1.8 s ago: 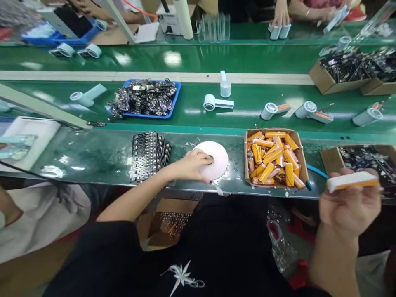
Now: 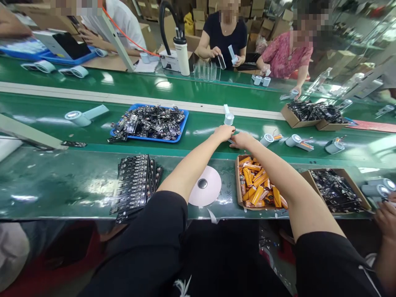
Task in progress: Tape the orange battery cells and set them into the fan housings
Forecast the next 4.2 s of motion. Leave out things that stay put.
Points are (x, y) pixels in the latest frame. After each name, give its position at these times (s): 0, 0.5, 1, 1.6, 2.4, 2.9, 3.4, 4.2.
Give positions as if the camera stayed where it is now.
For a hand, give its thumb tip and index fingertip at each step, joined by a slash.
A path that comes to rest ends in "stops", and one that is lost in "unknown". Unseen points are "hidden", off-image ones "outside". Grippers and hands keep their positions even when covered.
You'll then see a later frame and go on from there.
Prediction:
white tape roll: (204, 185) (201, 188) (182, 172) (211, 185) (220, 184) (222, 188) (206, 193) (206, 193)
orange battery cell: (237, 139) (245, 144) stops
light blue fan housing: (231, 140) (251, 139) stops
orange battery cell: hidden hidden hidden (267, 169) (255, 197) (265, 189) (295, 184) (279, 182)
light blue fan housing: (228, 116) (228, 116) (228, 116) (228, 116) (228, 116) (228, 116) (228, 116) (260, 115)
left hand: (232, 134)/(232, 135) (185, 212)/(200, 194) (204, 194)/(194, 178) (206, 202)/(212, 189) (210, 201)/(224, 189) (235, 219)/(227, 194) (235, 158)/(234, 151) (253, 129)/(255, 120)
right hand: (227, 141)/(230, 137) (260, 225)/(255, 222) (223, 238)/(225, 238) (267, 172)/(264, 160) (253, 203)/(257, 188) (268, 188)/(263, 178) (288, 183)/(298, 176) (275, 187)/(283, 181)

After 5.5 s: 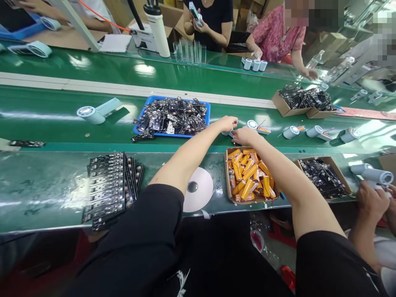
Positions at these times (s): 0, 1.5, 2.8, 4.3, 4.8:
white tape roll: (196, 189) (201, 185) (213, 198) (202, 188) (202, 188)
light blue fan housing: (230, 132) (280, 136) stops
orange battery cell: hidden (244, 171) (310, 180) hidden hidden
light blue fan housing: (98, 111) (98, 111) (98, 111) (140, 114) (146, 115)
left hand: (235, 126)/(237, 127) (194, 206)/(202, 186) (211, 224)/(217, 200) unknown
right hand: (233, 141)/(233, 136) (241, 171)/(241, 161) (293, 174)/(286, 164) (153, 128)/(153, 123) (152, 130)/(155, 124)

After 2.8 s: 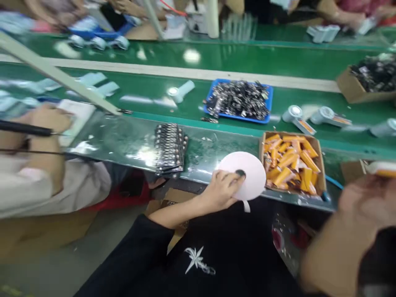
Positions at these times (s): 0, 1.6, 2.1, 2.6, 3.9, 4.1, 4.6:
white tape roll: (241, 175) (233, 164) (233, 164) (233, 164) (226, 154) (226, 155) (210, 145)
orange battery cell: (382, 170) hidden hidden hidden (235, 104) stops
light blue fan housing: (180, 92) (192, 93) (195, 94) (197, 94) (228, 100) stops
right hand: (353, 160)/(343, 151) (196, 106)/(196, 102) (195, 107)/(198, 102) unknown

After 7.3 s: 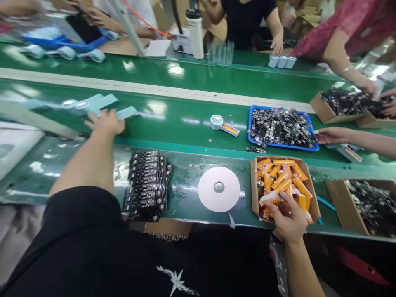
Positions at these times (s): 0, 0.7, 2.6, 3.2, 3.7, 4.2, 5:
white tape roll: (219, 188) (219, 188) (228, 185) (221, 192) (241, 210) (238, 204) (238, 201)
orange battery cell: (272, 197) (262, 187) (231, 136) stops
light blue fan housing: (121, 115) (200, 133) (223, 132) stops
orange battery cell: hidden hidden hidden hidden (305, 228) (277, 219) (275, 218)
left hand: (139, 110)/(128, 112) (198, 133)/(199, 133) (217, 209)/(226, 190) (223, 219)/(221, 196) (224, 226)/(239, 218) (220, 216)/(240, 213) (219, 212)/(243, 213)
right hand: (270, 204)/(278, 196) (257, 196)/(259, 185) (232, 253)/(230, 240) (282, 214)/(266, 207) (303, 238)/(310, 237) (273, 234)/(274, 210) (266, 228)/(261, 215)

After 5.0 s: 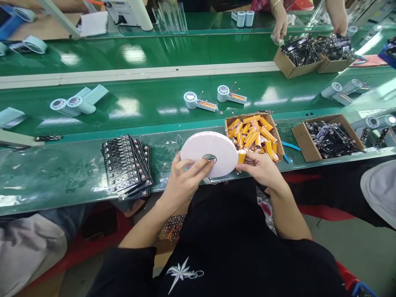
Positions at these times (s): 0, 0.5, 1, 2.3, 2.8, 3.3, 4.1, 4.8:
white tape roll: (209, 154) (210, 162) (211, 185) (198, 188) hidden hidden (183, 151) (183, 151)
orange battery cell: (241, 158) (242, 160) (239, 168) (264, 173) (303, 155) (304, 147) (312, 162) (204, 208)
orange battery cell: hidden hidden hidden hidden hidden hidden (260, 149) (206, 203)
left hand: (197, 169)/(215, 162) (199, 179)/(212, 168) (200, 211)/(213, 182) (161, 198)/(192, 191) unknown
right hand: (234, 167)/(232, 161) (252, 154)/(242, 148) (238, 180)/(233, 173) (275, 175)/(265, 159) (296, 153)/(297, 148) (303, 148)/(303, 149) (306, 161)/(315, 150) (244, 191)/(234, 180)

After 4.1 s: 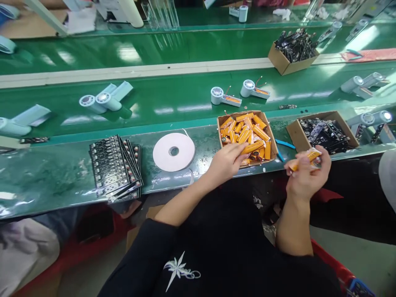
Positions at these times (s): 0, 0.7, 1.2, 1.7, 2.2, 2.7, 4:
white tape roll: (174, 152) (174, 152) (174, 152) (173, 151) (172, 149) (171, 148) (210, 162)
orange battery cell: (304, 160) (195, 209) hidden hidden hidden hidden hidden
orange battery cell: (252, 148) (197, 203) hidden hidden hidden hidden hidden
left hand: (247, 153)/(248, 144) (182, 186)/(198, 201) (139, 278)/(143, 278) outside outside (185, 179)/(185, 165) (202, 178)/(215, 169)
right hand: (298, 159)/(308, 148) (234, 191)/(224, 180) (189, 215)/(196, 209) (205, 203)/(212, 197) (207, 199)/(213, 196) (223, 205)/(225, 203) (245, 169)/(253, 152)

